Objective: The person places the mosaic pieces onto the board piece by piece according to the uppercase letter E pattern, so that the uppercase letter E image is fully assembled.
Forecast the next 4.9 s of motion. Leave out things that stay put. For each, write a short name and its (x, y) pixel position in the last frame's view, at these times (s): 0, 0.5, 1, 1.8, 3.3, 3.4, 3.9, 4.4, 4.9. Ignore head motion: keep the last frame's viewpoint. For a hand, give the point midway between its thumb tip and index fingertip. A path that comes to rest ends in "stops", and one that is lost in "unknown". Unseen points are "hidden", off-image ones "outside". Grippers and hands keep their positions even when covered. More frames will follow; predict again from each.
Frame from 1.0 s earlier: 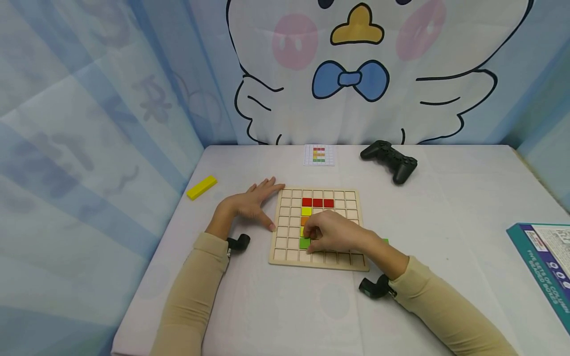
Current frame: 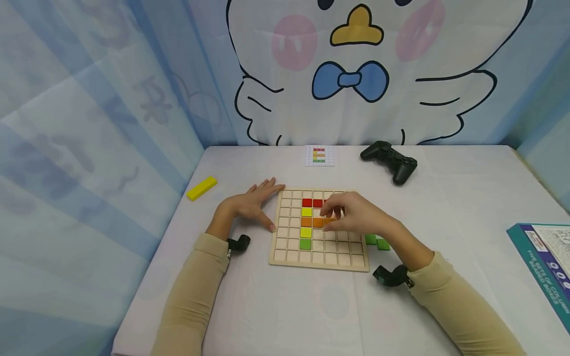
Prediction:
green square tile: (371, 239) (371, 239) (371, 239) (371, 239) (369, 214) (366, 209) (340, 211) (327, 224) (321, 233)
right hand: (324, 224) (344, 212) (359, 214) (377, 233) (369, 213) (365, 209) (343, 213) (329, 228) (324, 236)

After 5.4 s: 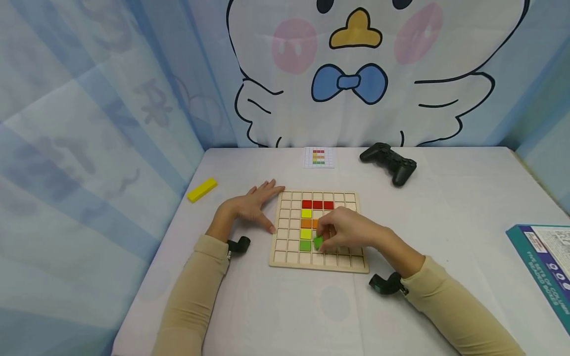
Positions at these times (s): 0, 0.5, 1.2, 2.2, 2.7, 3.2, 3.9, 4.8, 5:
green square tile: (382, 246) (382, 246) (382, 246) (382, 246) (382, 246) (382, 246) (375, 234) (362, 204) (358, 203)
right hand: (321, 245) (319, 248) (326, 236) (365, 225) (381, 241) (381, 243) (377, 235) (363, 204) (360, 202)

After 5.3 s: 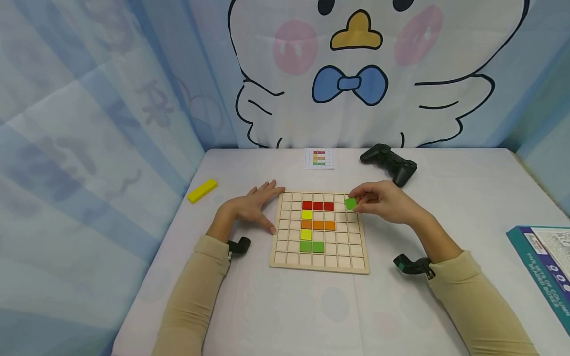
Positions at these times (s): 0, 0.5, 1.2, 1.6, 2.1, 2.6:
green square tile: (351, 204) (342, 211) (335, 237) (331, 245) stops
right hand: (353, 205) (346, 212) (338, 239) (334, 247) stops

